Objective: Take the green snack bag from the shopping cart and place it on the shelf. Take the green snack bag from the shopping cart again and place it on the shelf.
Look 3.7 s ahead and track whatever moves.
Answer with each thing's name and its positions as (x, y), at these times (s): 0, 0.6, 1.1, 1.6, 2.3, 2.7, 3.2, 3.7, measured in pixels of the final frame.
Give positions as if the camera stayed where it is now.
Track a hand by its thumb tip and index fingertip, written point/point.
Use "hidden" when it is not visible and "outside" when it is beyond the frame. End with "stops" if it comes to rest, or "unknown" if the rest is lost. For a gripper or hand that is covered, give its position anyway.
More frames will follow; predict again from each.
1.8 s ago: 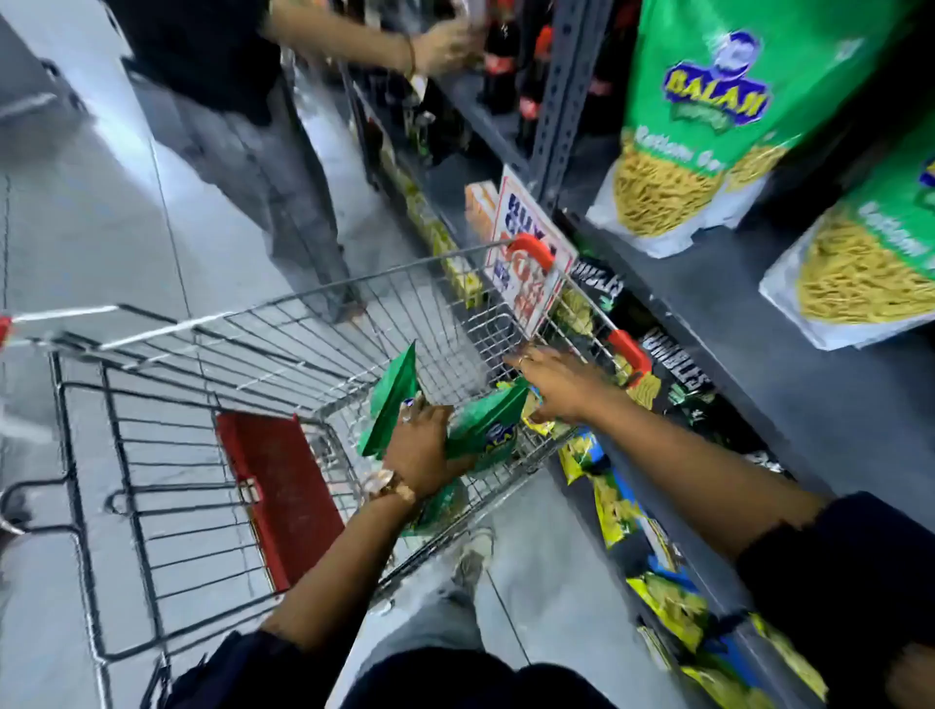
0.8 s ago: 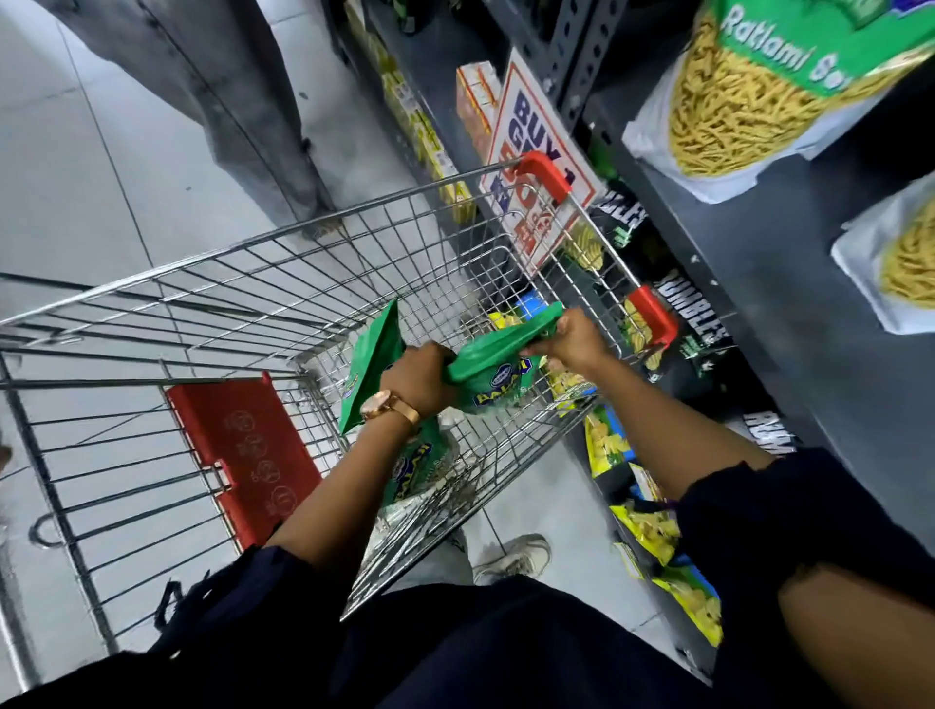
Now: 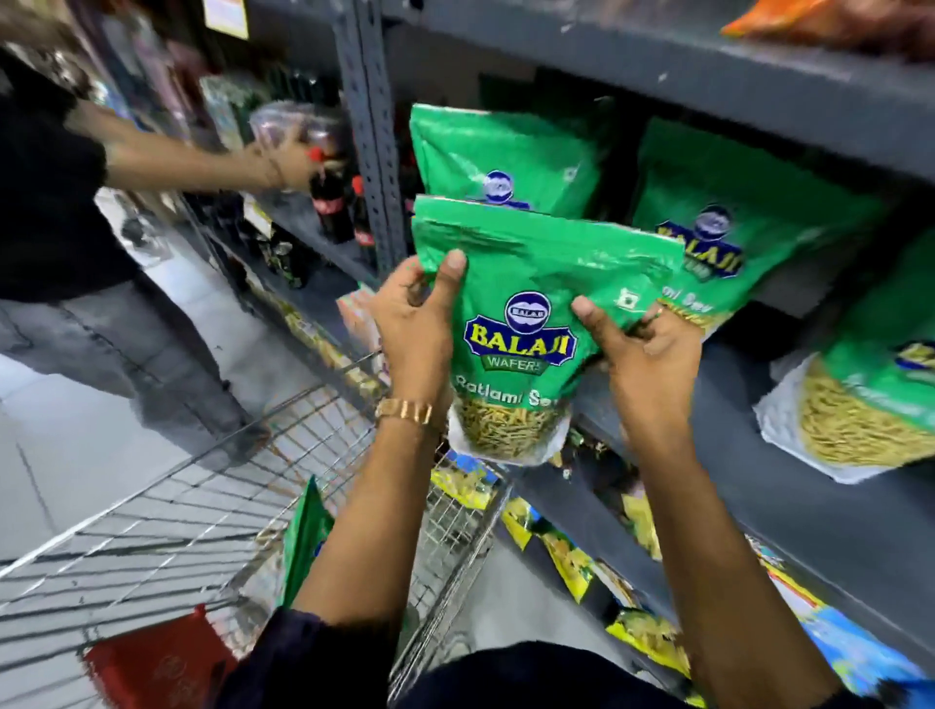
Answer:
green Balaji snack bag: (522, 329) (635, 296) stops
green Balaji snack bag: (363, 646) (363, 646) (363, 646) (363, 646) (346, 644) (363, 624) (403, 540) (577, 410)
left hand: (459, 259)/(461, 260) (624, 214)/(591, 222) (545, 284)/(533, 268) (346, 603)/(328, 596) (335, 705)/(314, 673) (357, 683)/(331, 664) (333, 592)/(345, 594) (492, 398)/(511, 426)
right hand: (575, 304)/(610, 351) (708, 262)/(753, 314) (661, 347)/(750, 339) (401, 565)/(395, 528) (382, 620)/(374, 595) (382, 600)/(386, 570) (427, 519)/(437, 501) (630, 414)/(655, 449)

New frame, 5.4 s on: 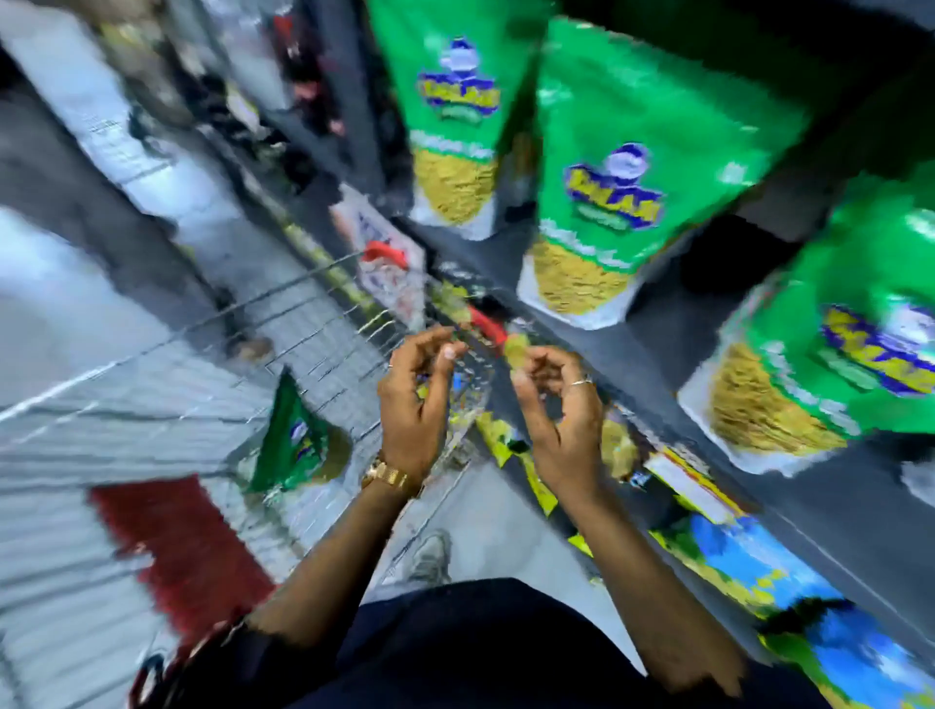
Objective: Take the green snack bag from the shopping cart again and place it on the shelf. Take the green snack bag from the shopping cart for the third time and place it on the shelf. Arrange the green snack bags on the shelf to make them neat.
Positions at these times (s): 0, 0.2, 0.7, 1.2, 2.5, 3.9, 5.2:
green Balaji snack bag: (294, 439) (294, 439) (294, 439) (290, 433) (387, 310) outside outside
left hand: (445, 346)/(451, 334) (336, 403)/(345, 406) (319, 497)/(280, 503) (295, 469)/(268, 470) (348, 316)/(349, 299) outside outside
right hand: (521, 369)/(528, 349) (394, 375)/(393, 360) (336, 434)/(337, 414) (318, 430)/(305, 403) (385, 330)/(419, 327) outside outside

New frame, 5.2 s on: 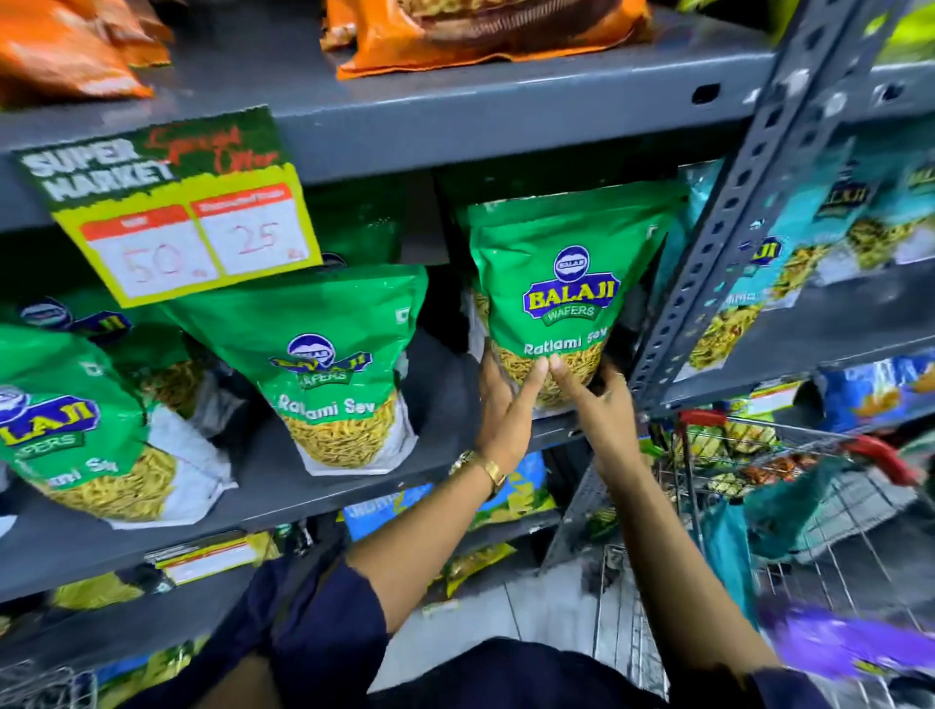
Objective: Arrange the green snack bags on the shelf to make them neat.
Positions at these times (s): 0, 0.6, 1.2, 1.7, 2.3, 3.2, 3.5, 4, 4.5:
green Balaji snack bag: (321, 365) (321, 365) (321, 365) (321, 365) (356, 346) (360, 356) stops
green Balaji snack bag: (562, 292) (561, 288) (561, 292) (548, 310) stops
green Balaji snack bag: (41, 415) (41, 415) (41, 415) (41, 415) (41, 415) (41, 415) (56, 406) (112, 396) (61, 409)
left hand: (551, 360)/(516, 334) (558, 335)/(504, 309) (538, 370)/(477, 336) (287, 431)/(195, 405) (269, 389)/(301, 362) (107, 517)/(75, 470) outside (8, 435)/(84, 398) outside/(48, 406)
right hand: (550, 360)/(564, 345) (549, 337)/(556, 310) (562, 362)/(596, 343) (370, 421)/(418, 367) (374, 372)/(388, 348) (215, 592)/(252, 475) (85, 485)/(210, 401) (136, 436)/(169, 404) (71, 440)/(156, 395)

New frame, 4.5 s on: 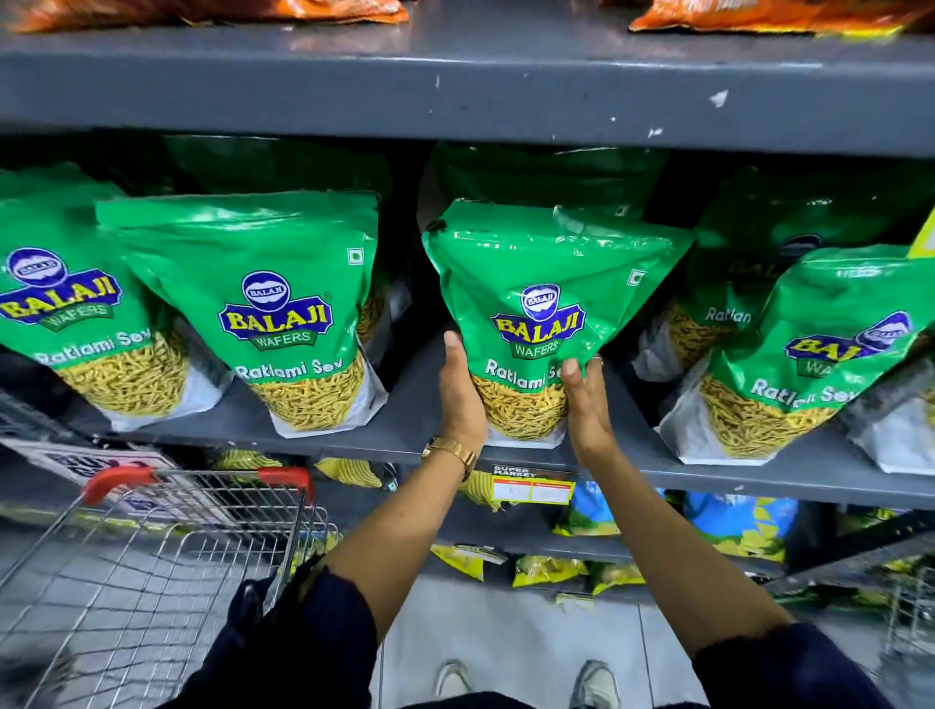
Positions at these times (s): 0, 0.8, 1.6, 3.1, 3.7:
green Balaji snack bag: (278, 311) (295, 309) stops
green Balaji snack bag: (73, 300) (73, 300) (73, 300) (98, 299) (90, 298)
left hand: (454, 331)/(501, 314) (192, 352)/(231, 326) (208, 315)/(259, 298) (36, 321)/(99, 304) (15, 353)/(76, 325)
right hand: (558, 352)/(560, 329) (304, 380)/(391, 306) (273, 374)/(342, 328) (93, 350)/(215, 322) (91, 404)/(210, 334)

